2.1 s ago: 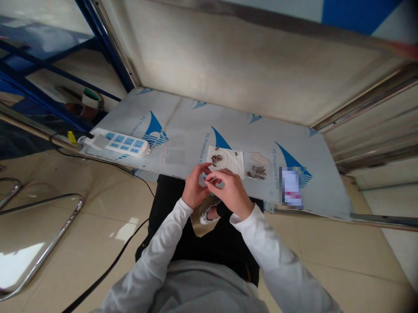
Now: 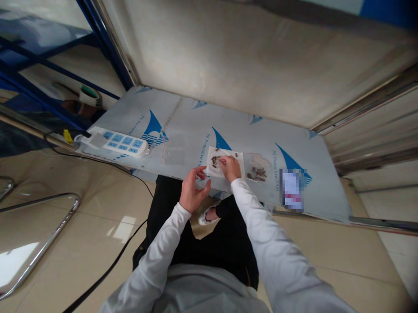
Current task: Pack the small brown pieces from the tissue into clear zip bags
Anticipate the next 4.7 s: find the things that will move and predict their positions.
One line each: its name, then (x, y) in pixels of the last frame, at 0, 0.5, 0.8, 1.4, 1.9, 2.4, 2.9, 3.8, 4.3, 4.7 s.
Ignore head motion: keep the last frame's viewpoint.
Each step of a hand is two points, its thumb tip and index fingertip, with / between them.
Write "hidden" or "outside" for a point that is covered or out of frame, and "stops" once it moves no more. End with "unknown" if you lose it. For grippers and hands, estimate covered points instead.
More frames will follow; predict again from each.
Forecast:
clear zip bag: (202, 183) (205, 182) (208, 183) (218, 198) (223, 199) (225, 202) (229, 204) (264, 166) (259, 166) hidden
clear zip bag: hidden hidden hidden hidden hidden hidden hidden (166, 153) (163, 154) (207, 185)
left hand: (208, 181)/(206, 169) (213, 185)/(211, 169) (217, 187)/(212, 168) (221, 192)/(220, 194) (224, 197)/(222, 194) (229, 200)/(228, 200) (230, 199)/(230, 202) (172, 157)/(168, 154) (173, 157)/(169, 159) (205, 181)/(208, 182)
right hand: (221, 161)/(219, 160) (211, 181)/(208, 180) (209, 189)/(210, 189) (225, 192)/(223, 194) (232, 197)/(231, 198) (236, 201)/(235, 203) (238, 201)/(239, 207) (274, 159)/(275, 158) (270, 165)/(272, 159) (205, 176)/(203, 176)

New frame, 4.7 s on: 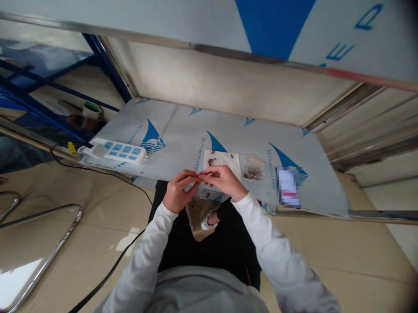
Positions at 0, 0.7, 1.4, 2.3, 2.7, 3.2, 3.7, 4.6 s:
clear zip bag: (201, 185) (201, 185) (194, 186) (202, 180) (205, 179) (197, 182) (194, 181) (203, 184)
left hand: (199, 182)/(202, 182) (207, 190)/(204, 179) (202, 188)/(198, 176) (208, 181)/(205, 170) (212, 181)/(212, 169) (205, 180)/(202, 168) (203, 179)/(198, 168) (210, 185)/(208, 172)
right hand: (198, 177)/(197, 177) (213, 175)/(213, 176) (214, 165)/(213, 165) (201, 174)/(200, 172) (206, 178)/(204, 176) (216, 164)/(217, 161) (219, 165)/(217, 165) (208, 177)/(205, 177)

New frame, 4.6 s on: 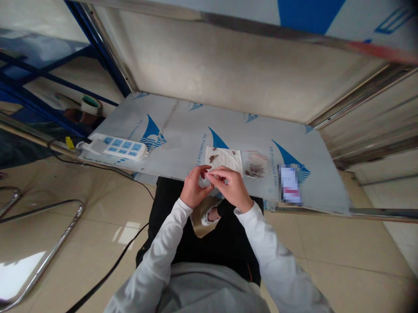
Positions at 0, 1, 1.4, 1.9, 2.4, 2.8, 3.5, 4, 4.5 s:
clear zip bag: (205, 181) (206, 177) (206, 178) (212, 174) (202, 184) (199, 183) (195, 182) stops
left hand: (212, 182)/(210, 169) (214, 180)/(212, 166) (214, 188)/(204, 162) (205, 180)/(204, 174) (210, 184)/(202, 177) (207, 182)/(200, 175) (204, 181)/(197, 174) (198, 178)/(191, 173) (201, 179)/(194, 172)
right hand: (210, 174)/(207, 174) (205, 176)/(207, 180) (216, 175)/(214, 177) (224, 169)/(223, 171) (220, 161)/(217, 157) (216, 156)/(213, 158) (213, 158)/(211, 157) stops

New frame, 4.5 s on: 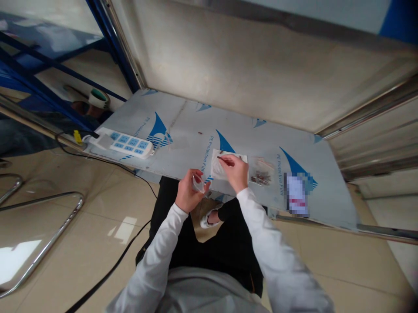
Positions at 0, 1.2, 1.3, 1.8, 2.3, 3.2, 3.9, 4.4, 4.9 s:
clear zip bag: (199, 184) (219, 197) (220, 197) (229, 197) (228, 200) (231, 204) (265, 172) hidden hidden
clear zip bag: hidden hidden hidden hidden hidden hidden (174, 152) (172, 150) (211, 190)
left hand: (208, 184)/(201, 176) (229, 202)/(218, 183) (226, 200)/(220, 184) (224, 189)/(223, 187) (224, 191)/(222, 189) (232, 198)/(232, 199) (183, 151)/(180, 150) (183, 148)/(183, 148) (220, 203)/(211, 173)
right hand: (219, 161)/(218, 160) (224, 199)/(222, 199) (229, 198)/(226, 198) (239, 190)/(235, 187) (237, 198)/(235, 195) (235, 197)/(234, 201) (273, 164)/(274, 162) (258, 164)/(255, 159) (216, 184)/(217, 193)

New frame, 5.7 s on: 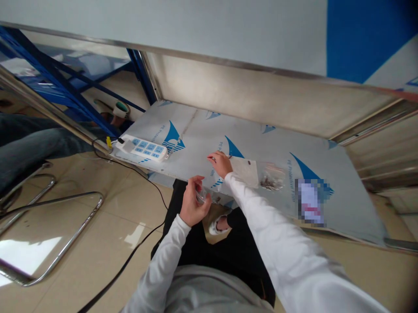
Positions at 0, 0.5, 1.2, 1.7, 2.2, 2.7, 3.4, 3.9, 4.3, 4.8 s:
clear zip bag: (201, 197) (223, 197) (208, 195) (213, 196) (222, 195) (230, 205) (238, 210) (237, 212) (240, 215) (245, 214)
small brown piece: (208, 157) (226, 191) hidden hidden hidden hidden hidden hidden hidden hidden
small brown piece: (249, 163) (249, 163) (250, 163) (250, 163) (230, 189) hidden hidden hidden hidden hidden
left hand: (209, 195)/(203, 179) (230, 198)/(229, 188) (217, 195)/(212, 186) (223, 197)/(218, 188) (229, 199)/(227, 188) (239, 216)/(233, 192) (233, 206)/(231, 204) (235, 207)/(233, 206) (239, 209)/(236, 209) (243, 209)/(240, 212)
right hand: (209, 160)/(207, 161) (222, 197)/(219, 197) (235, 156)/(232, 156) (247, 163)/(247, 163) (232, 191)/(232, 188) (231, 214)/(231, 215) (246, 210)/(243, 208) (244, 212)/(243, 216) (248, 213)/(248, 217) (251, 211)/(249, 216)

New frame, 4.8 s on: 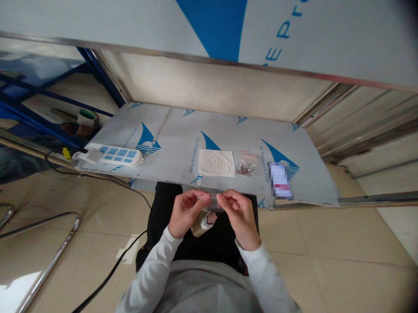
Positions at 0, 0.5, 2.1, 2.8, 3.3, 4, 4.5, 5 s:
clear zip bag: (213, 201) (213, 203) (247, 164) hidden hidden hidden hidden hidden
bunch of filled zip bags: (246, 165) (246, 165) (246, 165) (251, 158) (254, 154) (164, 154) (162, 155) (161, 152)
left hand: (211, 196)/(211, 200) (213, 200)/(211, 201) (207, 190)/(209, 188) (199, 190)/(200, 186) (198, 191)/(199, 188) (154, 187)/(157, 184) (156, 187)/(159, 185) (189, 183)/(190, 182)
right hand: (218, 197)/(219, 202) (217, 201)/(217, 205) (250, 156)/(250, 159) unknown

